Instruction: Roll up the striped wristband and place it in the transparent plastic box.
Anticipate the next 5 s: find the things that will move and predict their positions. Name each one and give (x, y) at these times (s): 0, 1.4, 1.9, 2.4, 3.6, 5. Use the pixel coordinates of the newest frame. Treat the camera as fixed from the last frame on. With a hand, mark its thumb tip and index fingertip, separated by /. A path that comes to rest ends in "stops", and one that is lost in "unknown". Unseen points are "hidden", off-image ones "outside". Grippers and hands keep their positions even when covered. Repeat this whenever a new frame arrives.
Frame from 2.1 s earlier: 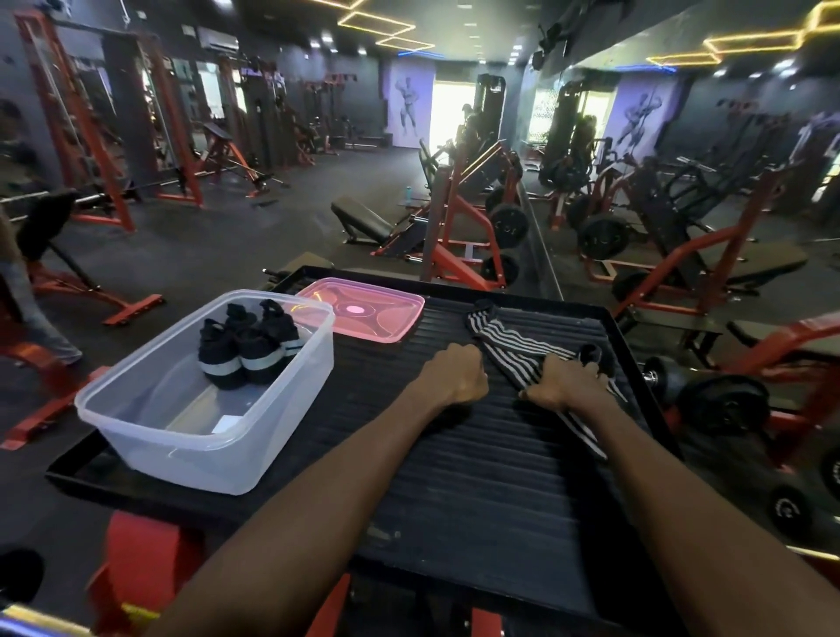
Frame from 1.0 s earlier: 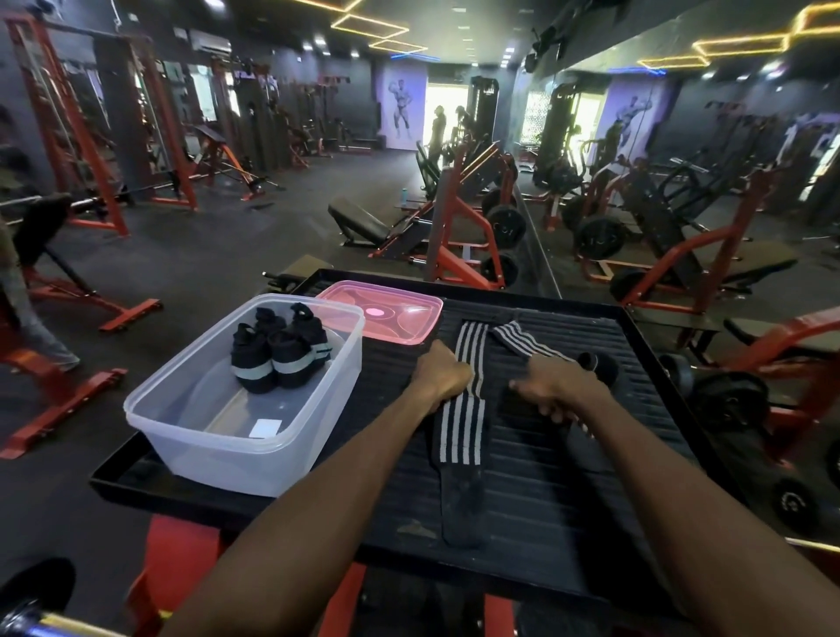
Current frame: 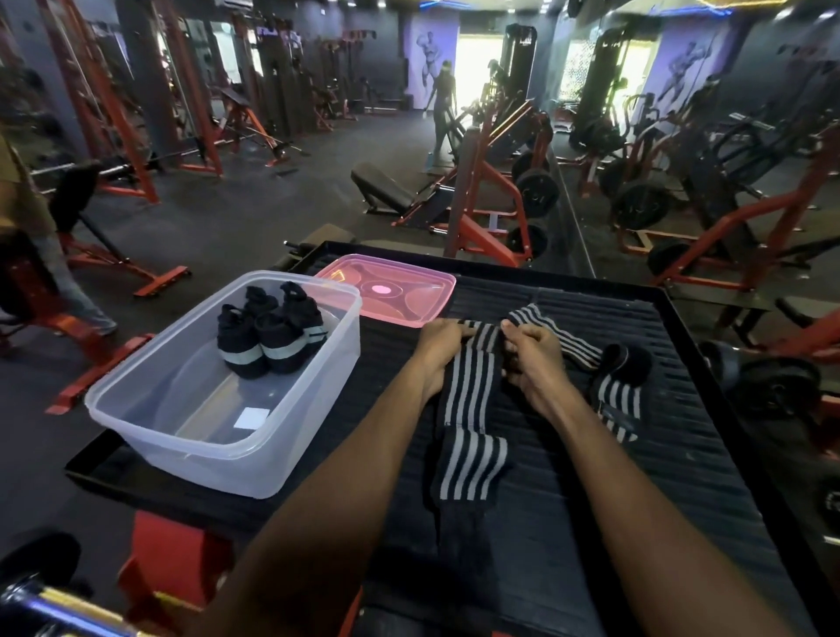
left hand: (474, 338)/(484, 333) (489, 336)/(494, 331) (506, 329)/(507, 321) (496, 319)/(499, 316) (492, 326)/(502, 317) (494, 329)/(502, 315)
right hand: (499, 321)/(502, 332) (514, 341)/(508, 334) (522, 320)/(517, 324) (511, 326)/(510, 320) (514, 327)/(509, 322) (532, 321)/(534, 312)

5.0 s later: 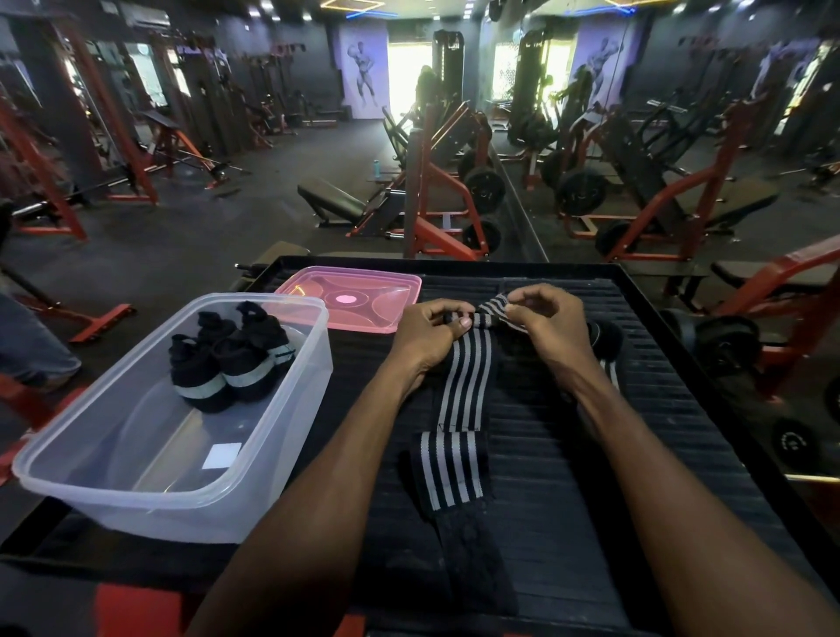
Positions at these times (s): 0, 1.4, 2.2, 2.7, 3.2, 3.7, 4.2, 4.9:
black wrist wrap with grey stripes: (461, 410) (478, 410) (480, 411) (486, 409) (490, 408) (473, 408) stops
right hand: (505, 310)/(505, 300) (493, 330)/(489, 314) (492, 325)/(486, 320) (492, 319)/(485, 316) (492, 316)/(486, 313) (502, 314)/(498, 313) (521, 287)/(516, 288) (492, 310)/(496, 315)

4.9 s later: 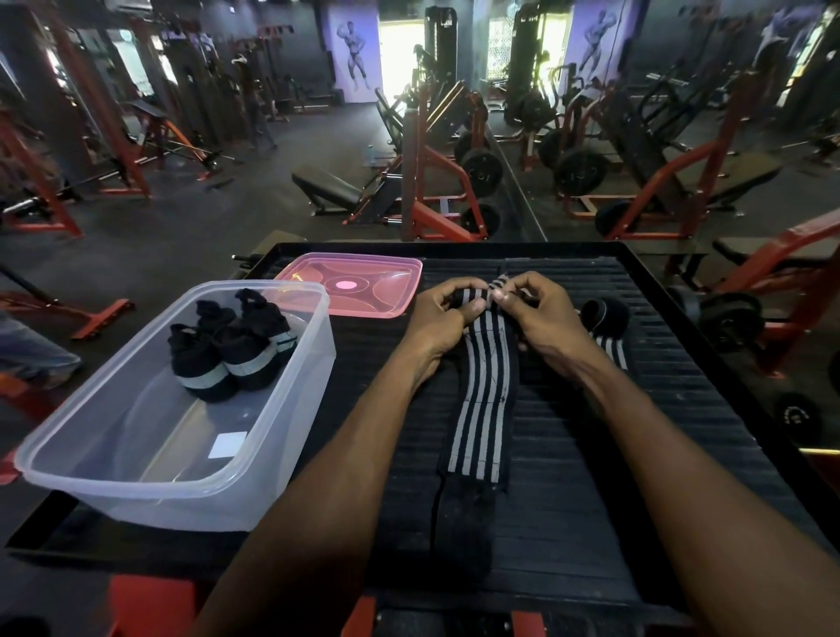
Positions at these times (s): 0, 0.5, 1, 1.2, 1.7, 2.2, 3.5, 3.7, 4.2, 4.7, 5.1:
black wrist wrap with grey stripes: (484, 387) (494, 386) (499, 383) (498, 383) (501, 381) (502, 384) (487, 370) (484, 368) (480, 357) (481, 352) (474, 343)
left hand: (482, 306)/(489, 287) (468, 288)/(483, 290) (467, 274)/(487, 277) (471, 280)/(487, 282) (462, 270)/(485, 284) (467, 278)/(488, 285) (482, 303)/(481, 299) (473, 306)/(476, 294) (473, 307)/(475, 297) (482, 309)/(483, 301) (480, 309)/(478, 301)
right hand: (496, 290)/(500, 296) (501, 289)/(497, 289) (506, 281)/(494, 285) (505, 279)/(492, 285) (508, 278)/(496, 286) (505, 281)/(491, 288) (496, 304)/(492, 290) (496, 292)/(488, 298) (496, 300)/(492, 295) (495, 302)/(491, 298) (503, 303)/(494, 295)

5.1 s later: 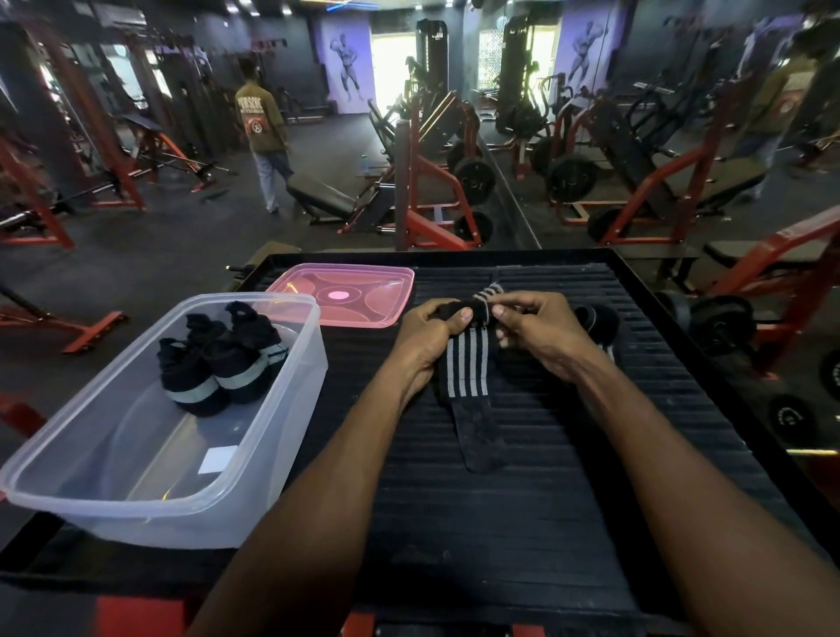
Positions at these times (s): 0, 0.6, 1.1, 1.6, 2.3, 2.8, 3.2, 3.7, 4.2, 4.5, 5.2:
black wrist wrap with grey stripes: (466, 352) (460, 345) (477, 341) (478, 325) (476, 320) (477, 317) (478, 313) (489, 313) (489, 311) (484, 319) (475, 324)
left hand: (471, 317)/(468, 309) (457, 327)/(461, 303) (476, 330)/(485, 310) (473, 332)/(479, 308) (464, 317)/(482, 308) (471, 319)/(477, 298) (470, 318)/(478, 303) (480, 311)/(482, 321) (486, 321)/(484, 306) (480, 333)/(483, 301) (478, 355)/(470, 307)
right hand: (494, 311)/(484, 304) (518, 301)/(511, 306) (488, 317)/(482, 307) (487, 316)/(483, 307) (498, 309)/(481, 295) (493, 311)/(484, 301) (489, 307)/(481, 303) (488, 321)/(485, 297) (489, 316)/(487, 300) (488, 306)/(484, 306) (464, 331)/(487, 311)

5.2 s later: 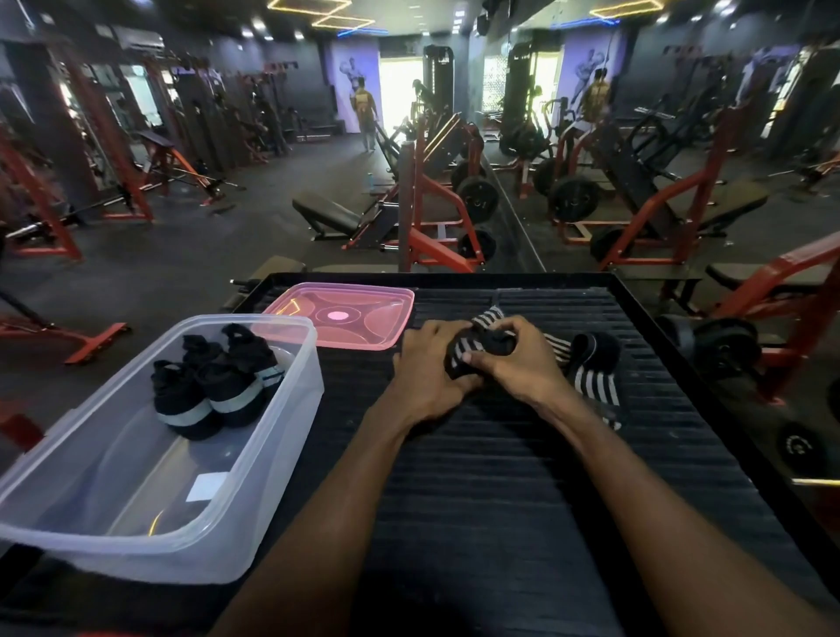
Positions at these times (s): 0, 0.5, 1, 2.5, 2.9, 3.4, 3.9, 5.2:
black wrist wrap with grey stripes: (474, 349) (403, 337) (399, 350) stops
black wrist wrap with grey stripes: (588, 352) (588, 352) (588, 352) (515, 412) (531, 419) (535, 420) (523, 425) (545, 442)
left hand: (476, 381)/(469, 332) (420, 357)/(387, 336) (421, 370)/(375, 351) (511, 336)/(522, 333) (520, 331)/(531, 338) (510, 335)/(496, 333) (486, 321)/(495, 339) (555, 377)/(565, 380)
right hand: (462, 356)/(486, 337) (467, 353)/(468, 350) (490, 329)/(486, 332) (533, 315)/(525, 371) (541, 338)/(533, 329) (532, 337)/(529, 304) (517, 331)/(509, 314) (558, 337)/(545, 330)

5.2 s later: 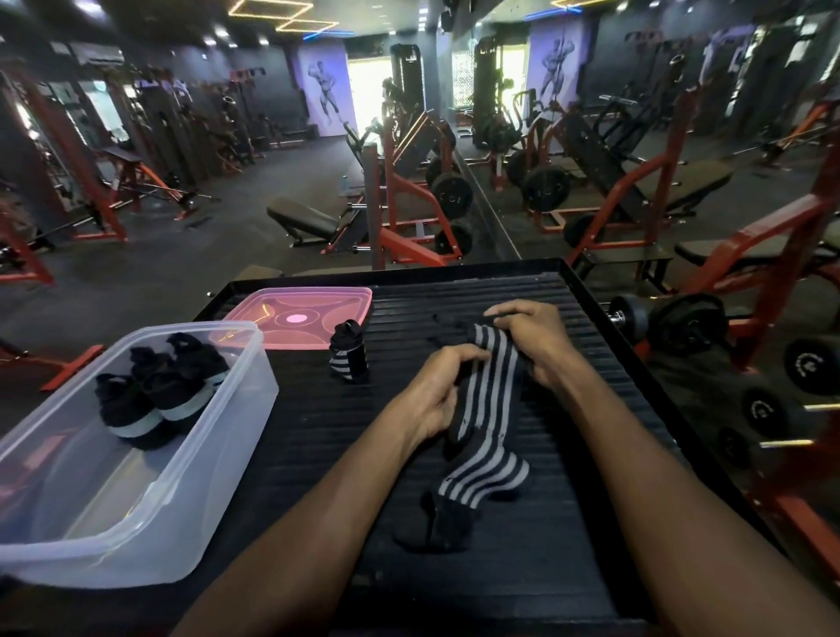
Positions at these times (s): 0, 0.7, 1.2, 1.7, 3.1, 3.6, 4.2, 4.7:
black wrist wrap with grey stripes: (484, 423) (463, 419) (460, 419) (463, 419) (463, 418) (465, 418) (462, 413) (472, 410)
left hand: (492, 360)/(503, 363) (456, 323)/(465, 331) (450, 326)/(449, 317) (450, 339)/(452, 324) (448, 336)/(450, 332) (454, 341)/(454, 332) (451, 343)/(450, 328) (450, 341)/(448, 334)
right hand: (500, 323)/(486, 316) (469, 319)/(463, 309) (462, 325)/(455, 316) (461, 325)/(456, 322) (461, 341)/(454, 325) stops

